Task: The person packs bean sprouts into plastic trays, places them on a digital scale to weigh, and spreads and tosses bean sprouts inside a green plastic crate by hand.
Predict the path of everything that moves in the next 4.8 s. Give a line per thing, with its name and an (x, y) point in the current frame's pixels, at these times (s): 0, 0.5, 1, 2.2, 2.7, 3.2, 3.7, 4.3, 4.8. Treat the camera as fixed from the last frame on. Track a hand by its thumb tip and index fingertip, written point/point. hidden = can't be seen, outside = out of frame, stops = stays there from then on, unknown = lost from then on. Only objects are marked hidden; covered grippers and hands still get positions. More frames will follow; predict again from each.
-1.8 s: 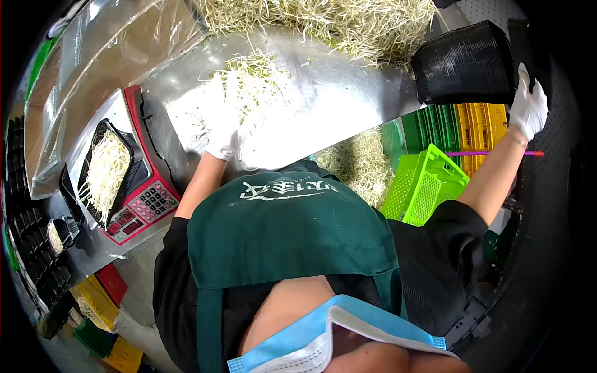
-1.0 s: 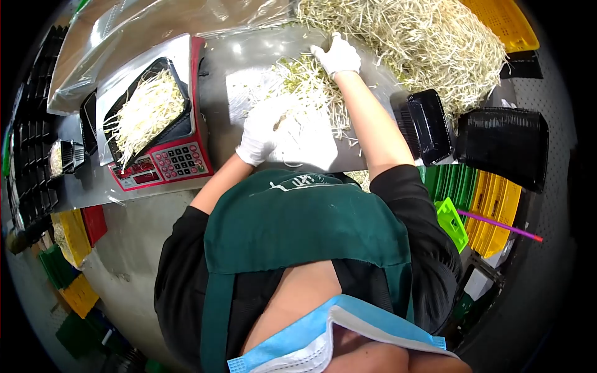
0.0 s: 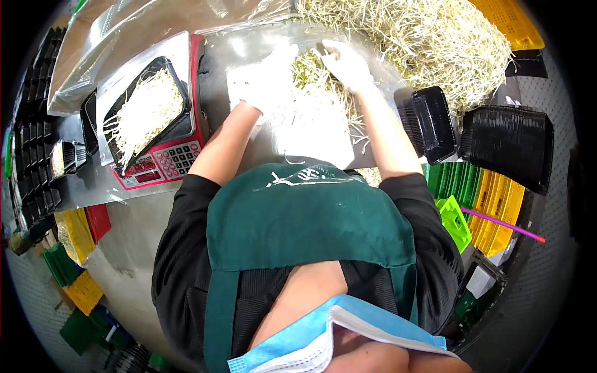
left hand: (289, 73)/(293, 51) (298, 101)/(303, 84) (308, 107)/(308, 88) (290, 103)/(295, 83) (285, 132)/(289, 109) (259, 139)/(258, 122) (274, 151)/(275, 135) (280, 95)/(281, 79) (302, 131)/(301, 110)
right hand: (323, 62)/(330, 48) (341, 116)/(348, 90) (331, 102)/(336, 83) (356, 96)/(356, 78) (309, 129)/(314, 105) (323, 87)/(325, 74) (312, 120)/(319, 93) (355, 96)/(352, 77) (322, 124)/(320, 106)

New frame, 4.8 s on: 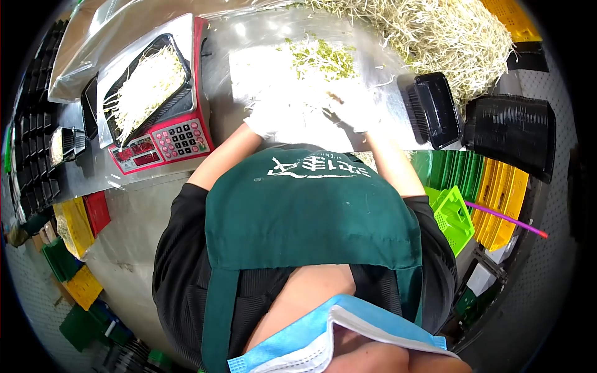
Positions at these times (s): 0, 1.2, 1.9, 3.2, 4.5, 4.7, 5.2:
small pile of greenish sprout scraps: (319, 65) (319, 65) (319, 65) (319, 65) (319, 71) (349, 117) hidden
small bunch of white bean sprouts: hidden (256, 95) (256, 104) (298, 123) (438, 109) stops
left hand: (305, 110)/(304, 91) (273, 96)/(271, 85) (270, 111)/(251, 87) (297, 130)/(295, 107) (310, 67)/(292, 44) (355, 131)/(351, 118) (364, 124)/(374, 111)
right hand: (326, 103)/(324, 86) (373, 89)/(369, 78) (330, 99)/(335, 87) (304, 119)/(307, 90) (303, 54)/(308, 30) (348, 97)/(349, 85) (430, 124)/(441, 117)

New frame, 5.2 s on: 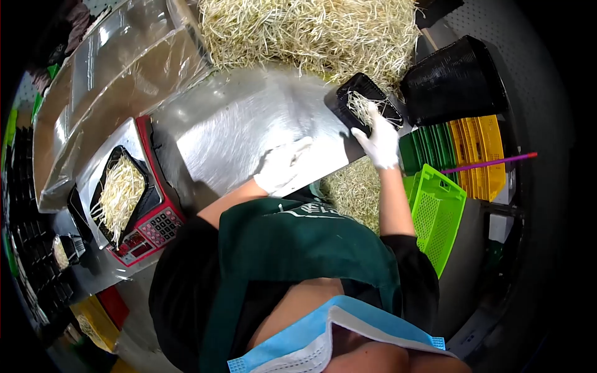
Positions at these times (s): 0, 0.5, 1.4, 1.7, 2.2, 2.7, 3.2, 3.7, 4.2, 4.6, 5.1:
black plastic tray: (369, 105) (268, 120) (282, 142) (292, 136) (383, 107) (389, 108) stops
large handful of bean sprouts: hidden hidden hidden hidden hidden hidden (360, 3) outside (237, 72) (237, 125) (238, 138)
small bunch of white bean sprouts: (368, 108) (267, 121) (276, 140) (284, 133) (381, 104) (386, 110) stops
left hand: (303, 159)/(308, 142) (228, 156)/(230, 148) (257, 152)/(249, 131) (265, 145)/(255, 125) (234, 151)/(225, 138) (232, 151)/(229, 142) (231, 152)/(230, 142) (232, 152)/(231, 142) (217, 146)/(217, 140) (196, 160)/(190, 152) (206, 152)/(199, 143)
right hand: (363, 128)/(371, 116) (277, 145)/(279, 141) (370, 122)/(368, 116) (302, 168)/(290, 151) (369, 108)/(384, 81) (348, 26)/outside (354, 14)/outside outside (246, 79)/(253, 61) (248, 97)/(251, 74) (269, 108)/(266, 99)

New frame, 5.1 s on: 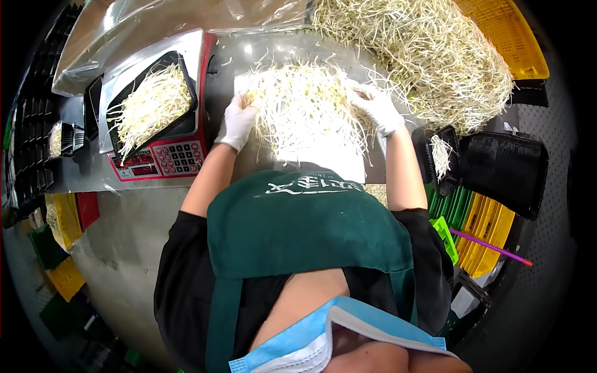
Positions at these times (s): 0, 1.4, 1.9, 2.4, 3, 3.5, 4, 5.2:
left hand: (260, 103)/(257, 90) (255, 91)/(256, 77) (268, 84)/(251, 66) (258, 98)/(240, 72) (255, 111)/(235, 91) (236, 117)/(233, 98) (234, 121)/(228, 99) (251, 70)/(245, 62)
right hand: (349, 96)/(347, 85) (362, 92)/(362, 79) (340, 92)/(361, 72) (332, 118)/(322, 104) (402, 178)/(404, 169) (316, 117)/(312, 110) (397, 176)/(402, 166) (339, 95)/(347, 75)

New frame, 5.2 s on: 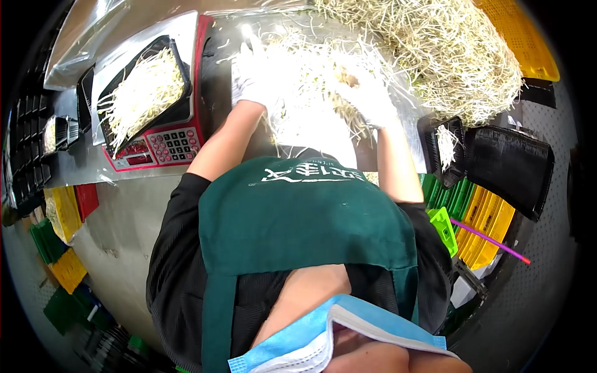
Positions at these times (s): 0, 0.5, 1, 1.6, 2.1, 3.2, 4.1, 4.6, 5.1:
large handful of bean sprouts: (312, 89) (305, 89) (309, 87) (307, 76) (300, 101) (311, 90) (359, 89) (421, 99) (374, 83)
left hand: (249, 52)/(242, 44) (252, 82)/(247, 58) (266, 88)/(244, 63) (282, 50)/(284, 44) (268, 141)/(264, 99) (274, 96)/(280, 85) (259, 120)/(254, 108) (354, 160)/(357, 151) (253, 144)/(259, 130)
right hand: (344, 79)/(352, 58) (327, 82)/(345, 61) (356, 83)/(377, 57) (327, 47)/(348, 26) (285, 96)/(293, 63) (361, 95)/(361, 75) (356, 91)/(342, 53) (430, 95)/(427, 68) (392, 70)/(373, 50)

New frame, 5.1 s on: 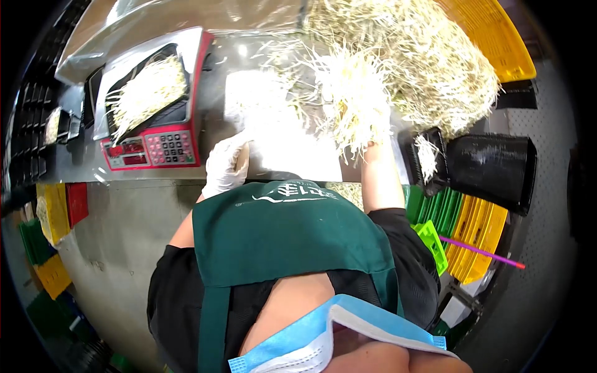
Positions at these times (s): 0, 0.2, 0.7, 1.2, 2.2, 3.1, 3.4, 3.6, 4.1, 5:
black plastic tray filled with sprouts: (148, 93) (148, 93) (151, 94) (160, 92) (162, 93) (163, 94) (163, 94) (161, 90) (153, 97) (106, 113)
large handful of bean sprouts: (354, 96) (310, 79) (160, 96) (173, 87) (153, 95) (166, 94) (166, 94) (167, 92) (159, 93) (106, 113)
left hand: (241, 148)/(247, 133) (140, 140)/(126, 133) (105, 95)/(114, 79) (147, 100)/(135, 64) (102, 111)/(84, 83) (86, 112)/(85, 94) (112, 104)/(110, 82) (126, 103)/(123, 71) (143, 108)/(144, 73) (104, 128)/(87, 112)
right hand: (368, 81)/(351, 65) (306, 79)/(306, 47) (135, 107)/(107, 88) (169, 84)/(165, 60) (146, 78)/(141, 64) (287, 81)/(281, 48) (117, 121)/(99, 75) (144, 117)/(128, 80) (153, 104)/(148, 69) (120, 133)/(110, 81)

